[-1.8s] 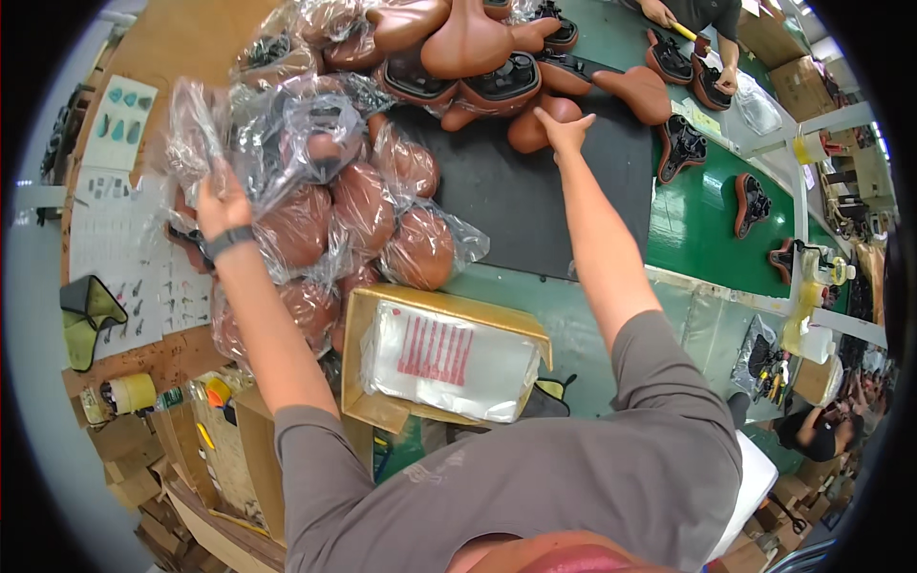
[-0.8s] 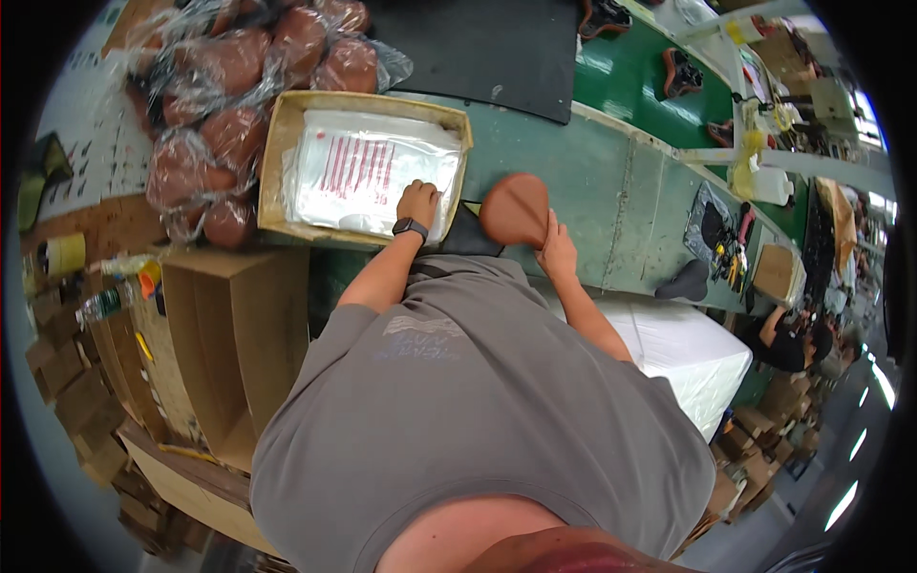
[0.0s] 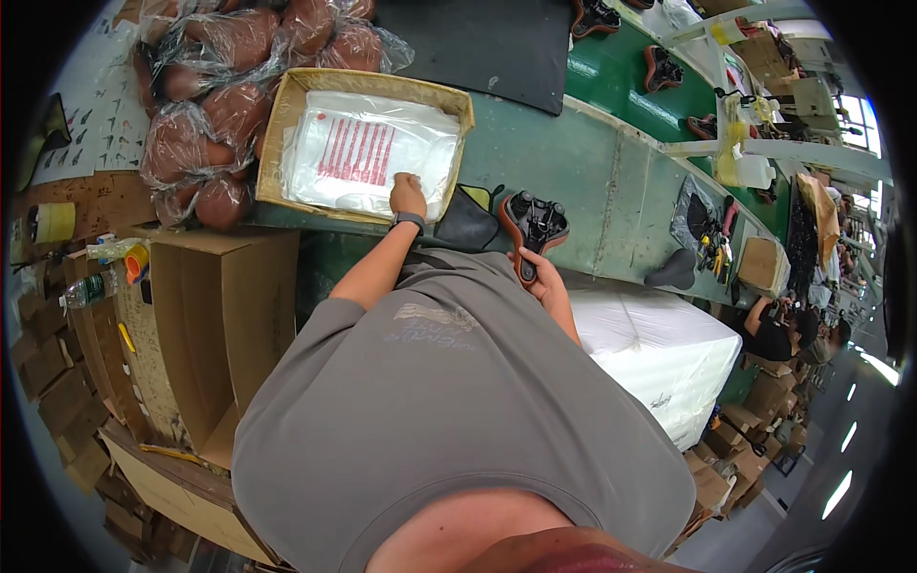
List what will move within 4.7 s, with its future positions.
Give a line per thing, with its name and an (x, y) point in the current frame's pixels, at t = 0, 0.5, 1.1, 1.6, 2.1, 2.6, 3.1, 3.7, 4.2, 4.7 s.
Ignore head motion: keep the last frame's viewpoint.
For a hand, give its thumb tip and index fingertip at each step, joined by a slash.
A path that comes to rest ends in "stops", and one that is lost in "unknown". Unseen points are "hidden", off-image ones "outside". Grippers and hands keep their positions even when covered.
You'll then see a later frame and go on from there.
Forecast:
brown bicycle saddle: (532, 229) (455, 155) (434, 130) (435, 116) (504, 82) (487, 78) (409, 44) (274, 40) stops
clear plastic bag: (370, 155) (354, 159) (359, 209) (396, 187) (326, 119) (367, 134) (403, 46) (274, 40) (273, 49) (273, 49)
brown bicycle saddle: outside outside outside outside outside outside outside outside (493, 54) (508, 91)
brown bicycle saddle: outside outside outside outside outside outside outside outside outside (453, 68)
brown bicycle saddle: outside outside outside outside outside outside outside outside outside (535, 98)
left hand: (416, 177)/(415, 176) (391, 168)/(391, 170) (338, 196)/(340, 196) (394, 179)/(410, 178) (320, 146)/(321, 138) (293, 132)/(307, 126) (391, 75)/(365, 45) outside outside outside
right hand: (522, 246)/(514, 249) (458, 210)/(448, 196) (451, 179)/(430, 163) (449, 160)/(444, 143) (515, 128)/(464, 102) (481, 141)/(453, 117) (401, 90)/(416, 46) outside outside outside

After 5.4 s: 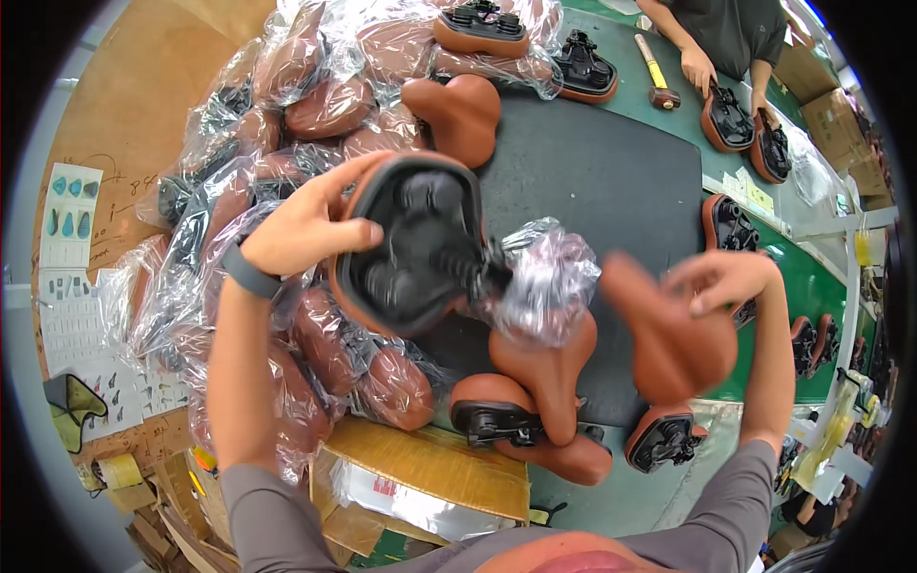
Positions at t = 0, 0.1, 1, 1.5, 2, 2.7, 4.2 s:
brown bicycle saddle: (411, 244) (429, 267) (596, 397) stops
brown bicycle saddle: (458, 115) (458, 115) (422, 63) (592, 340) (536, 305) (555, 502) (555, 502)
brown bicycle saddle: (673, 335) (681, 383) stops
brown bicycle saddle: (582, 69) (582, 69) (615, 118) (722, 270) (734, 293) (754, 342) hidden
brown bicycle saddle: (481, 29) (481, 29) (481, 29) (481, 29) (481, 29) hidden (450, 56)
left hand: (381, 232)/(394, 155) (393, 249)/(421, 169) (409, 128)/(365, 114) (551, 419)/(533, 357) (525, 421)/(493, 373) (559, 493)/(552, 474) (489, 347)/(501, 297)
right hand: (693, 307)/(666, 276) (673, 299)/(659, 288) (618, 149)/(627, 140) (701, 300)/(713, 297) (718, 324)/(727, 323) (759, 362)/(779, 358) (486, 70)/(483, 18)

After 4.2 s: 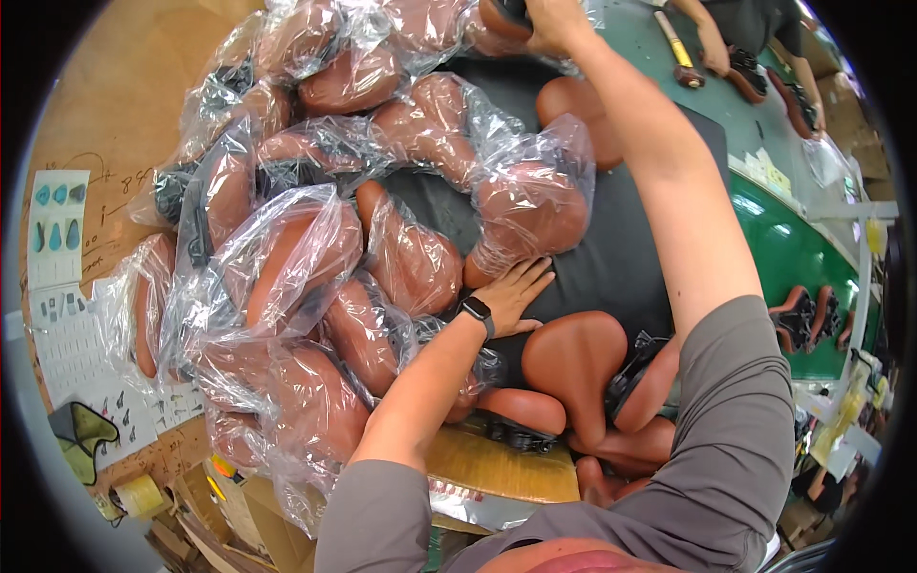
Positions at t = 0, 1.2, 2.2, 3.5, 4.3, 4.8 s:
brown bicycle saddle: hidden (689, 474) (659, 485) stops
brown bicycle saddle: (506, 17) outside outside outside outside outside
clear plastic bag: hidden hidden (461, 469) (466, 470) (440, 552) outside
left hand: (537, 327)/(549, 275) outside (536, 484)/(525, 475) (524, 478)/(520, 472) (407, 558)/(418, 559) outside
right hand: (533, 36)/outside (716, 557)/(704, 532) outside outside outside/(498, 571) outside

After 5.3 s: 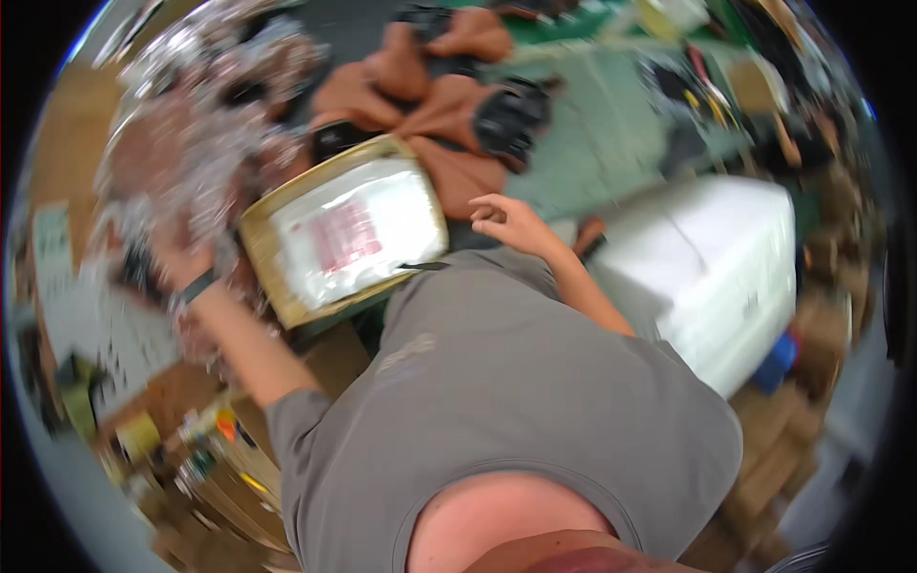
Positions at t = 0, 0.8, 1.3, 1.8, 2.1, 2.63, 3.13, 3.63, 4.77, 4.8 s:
brown bicycle saddle: (589, 235) (585, 224) (646, 229) (481, 190) (440, 214) (385, 217) (443, 162) (497, 212) (315, 245) (311, 247)
clear plastic bag: hidden hidden hidden hidden hidden hidden (329, 259) (348, 230) (298, 284) (296, 286)
left hand: (166, 223)/(173, 209) (286, 186)/(245, 171) (564, 196)/(564, 155) (452, 209)/(491, 241) (396, 236)/(444, 246) (365, 252)/(410, 259) (400, 222)/(403, 220) (413, 209)/(399, 209) (350, 270)/(353, 264) (352, 274)/(356, 269)
right hand: (479, 226)/(473, 205) (571, 230)/(597, 236) (704, 242)/(689, 195) (499, 230)/(540, 111) (475, 191)/(480, 129) (417, 200)/(419, 119) (452, 214)/(454, 177) (500, 253)/(499, 233) (367, 266)/(348, 250) (360, 269)/(342, 254)

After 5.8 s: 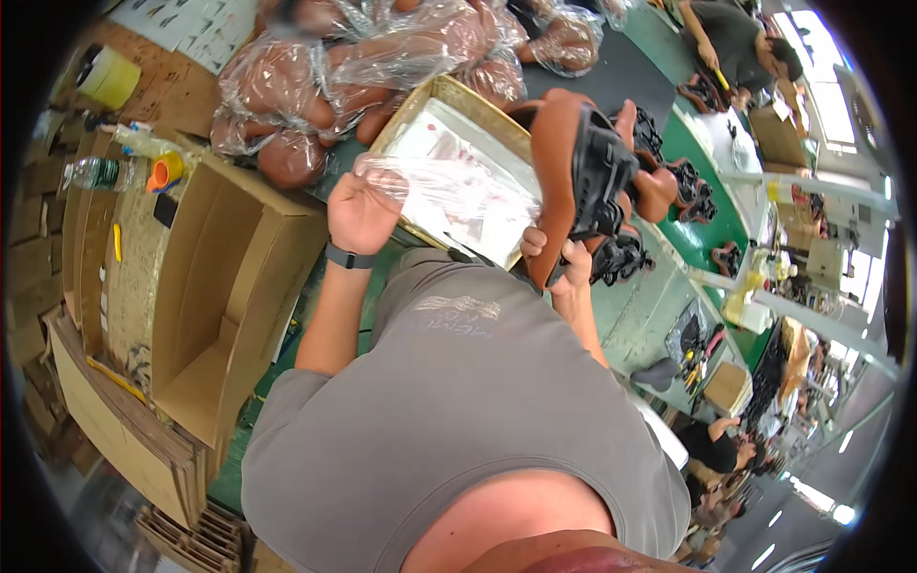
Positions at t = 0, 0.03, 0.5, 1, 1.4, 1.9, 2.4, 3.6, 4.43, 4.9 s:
brown bicycle saddle: (619, 256) (619, 256) (619, 256) (619, 256) (621, 246) (607, 282) (575, 332) (572, 365) (514, 200) (549, 209)
brown bicycle saddle: (576, 176) (576, 176) (512, 155) (263, 20) (247, 35) stops
clear plastic bag: (451, 193) (450, 194) (506, 159) (263, 20) (247, 35) stops
left hand: (362, 173)/(380, 160) (345, 171)/(362, 159) (490, 254)/(489, 244) (248, 43)/(262, 38) (387, 90)/(368, 71) (519, 171)/(505, 131) (520, 223)/(511, 207) (515, 226)/(512, 216) (487, 223)/(482, 225) (440, 165)/(448, 169)
right hand: (563, 247)/(544, 209) (565, 247)/(546, 207) (510, 199)/(522, 164) (577, 212)/(591, 193) (591, 247)/(641, 244) (639, 274)/(643, 268) (641, 336)/(611, 318) (572, 403)/(603, 366) (512, 250)/(508, 224) (535, 282)/(542, 230)

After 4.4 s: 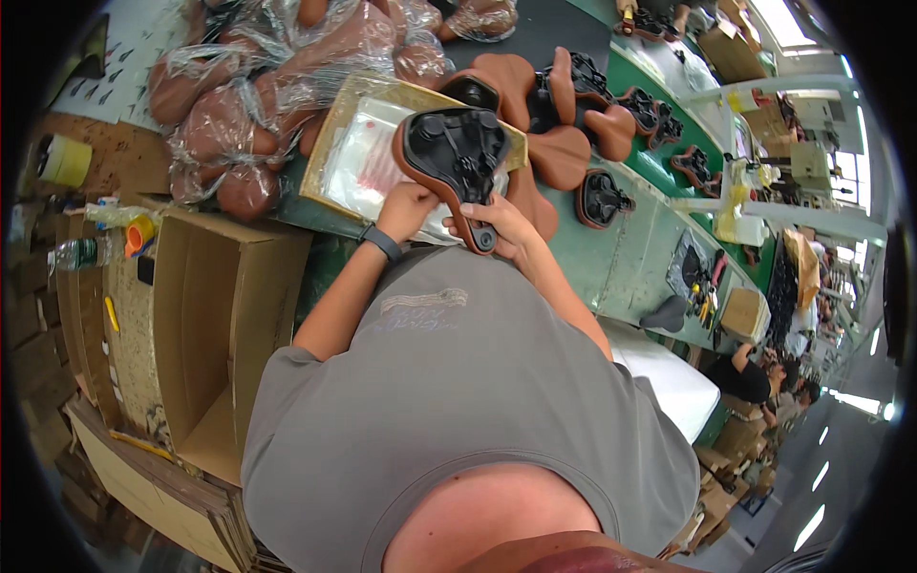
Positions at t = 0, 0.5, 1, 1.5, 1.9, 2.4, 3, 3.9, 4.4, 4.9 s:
brown bicycle saddle: (559, 155) (559, 155) (559, 155) (559, 155) (569, 166) (565, 255) (586, 249) (469, 138) (502, 158) outside
brown bicycle saddle: (451, 162) (487, 160) (437, 33) outside outside hidden hidden hidden hidden hidden
clear plastic bag: (384, 169) (385, 156) (435, 38) outside outside hidden hidden hidden hidden hidden
clear plastic bag: hidden hidden hidden hidden hidden (408, 169) (410, 168) (410, 181) (497, 139) outside
left hand: (439, 195)/(435, 199) (366, 146)/(376, 148) (446, 104)/(436, 87) (254, 28)/(246, 24) (436, 164)/(436, 152) (475, 196)/(465, 185) (469, 185)/(463, 187) (351, 180)/(360, 171) (495, 250)/(474, 247) outside
right hand: (463, 211)/(456, 189) (494, 237)/(489, 185) (478, 178)/(487, 111) (547, 164)/(560, 145) (519, 158)/(538, 135) (560, 276)/(573, 279) (589, 260)/(569, 266) (477, 182)/(467, 174) (491, 208)/(517, 172) (527, 149)/(551, 131)

